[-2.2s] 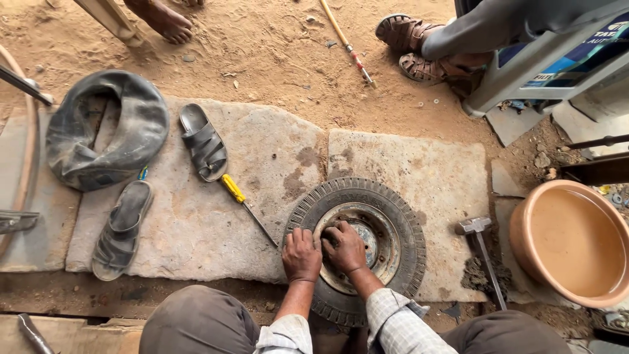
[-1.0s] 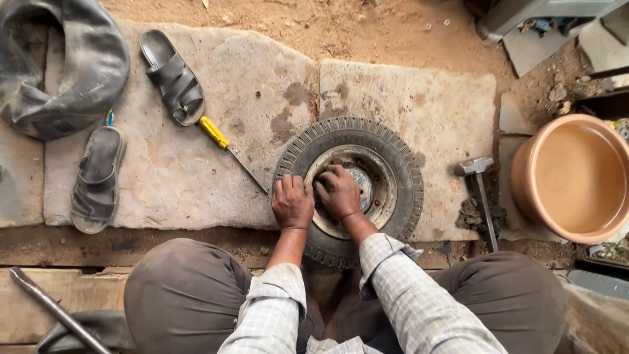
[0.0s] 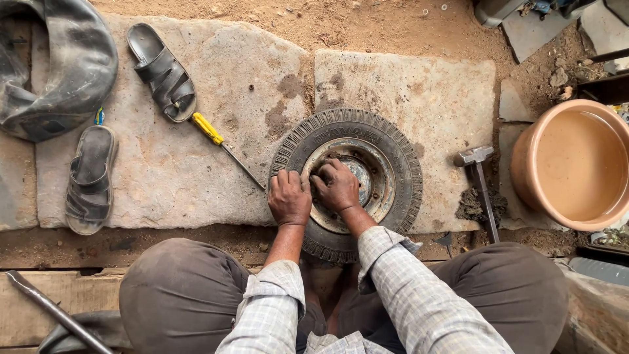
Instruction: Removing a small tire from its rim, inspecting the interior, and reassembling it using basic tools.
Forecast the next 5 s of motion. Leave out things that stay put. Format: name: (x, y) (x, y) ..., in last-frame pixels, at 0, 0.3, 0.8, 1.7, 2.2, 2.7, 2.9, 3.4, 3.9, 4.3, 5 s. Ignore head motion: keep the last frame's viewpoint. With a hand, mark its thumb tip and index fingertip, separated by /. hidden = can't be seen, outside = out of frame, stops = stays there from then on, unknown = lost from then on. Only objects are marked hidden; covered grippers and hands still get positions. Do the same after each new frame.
handful of rusty nuts: hidden hidden hidden hidden (331, 190) (350, 190) hidden hidden hidden hidden hidden
left hand: (305, 177)/(294, 180) (306, 179)/(295, 180) (304, 177)/(294, 180) (306, 167)/(299, 174) (319, 159)/(347, 172) (352, 162)/(364, 175) (359, 186)/(348, 184) (351, 190)/(348, 197) (350, 192)/(351, 195) (352, 191)/(349, 189) (353, 193)/(349, 190)
right hand: (314, 178)/(318, 173) (314, 179)/(319, 172) (314, 177)/(319, 171) (315, 181)/(319, 171) (362, 168)/(360, 164) (385, 179)/(385, 171) (410, 178)/(405, 171) (406, 178)/(398, 170) (373, 192)/(374, 184) (375, 194)/(374, 192) (374, 197)/(373, 194)

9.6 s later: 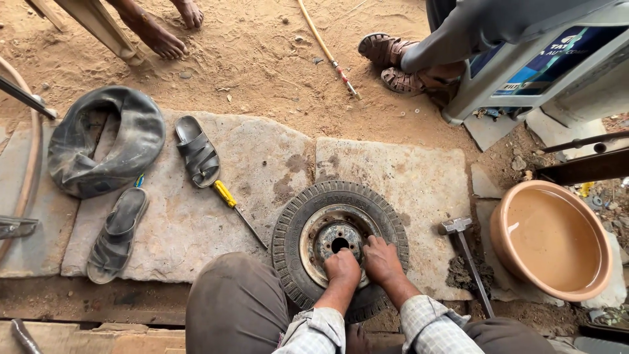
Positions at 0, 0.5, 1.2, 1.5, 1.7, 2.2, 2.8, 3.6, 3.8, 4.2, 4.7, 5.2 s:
left hand: (348, 258)/(345, 257) (346, 257)/(344, 256) (347, 260)/(343, 257) (346, 258)/(344, 257) (346, 259)/(344, 258) (349, 259)/(346, 258) (340, 238)/(347, 239) (335, 231)/(341, 231) (334, 237)/(337, 238) (334, 238)/(336, 241) (337, 242)/(338, 242) (337, 246)/(338, 246)
right hand: (368, 258)/(367, 254) (368, 257)/(366, 255) (368, 257)/(365, 253) (367, 256)/(364, 254) (367, 257)/(365, 253) (368, 257)/(366, 252) (364, 239)/(363, 233) (362, 247)/(363, 242) (363, 269)/(368, 266) (361, 272)/(363, 267) stops

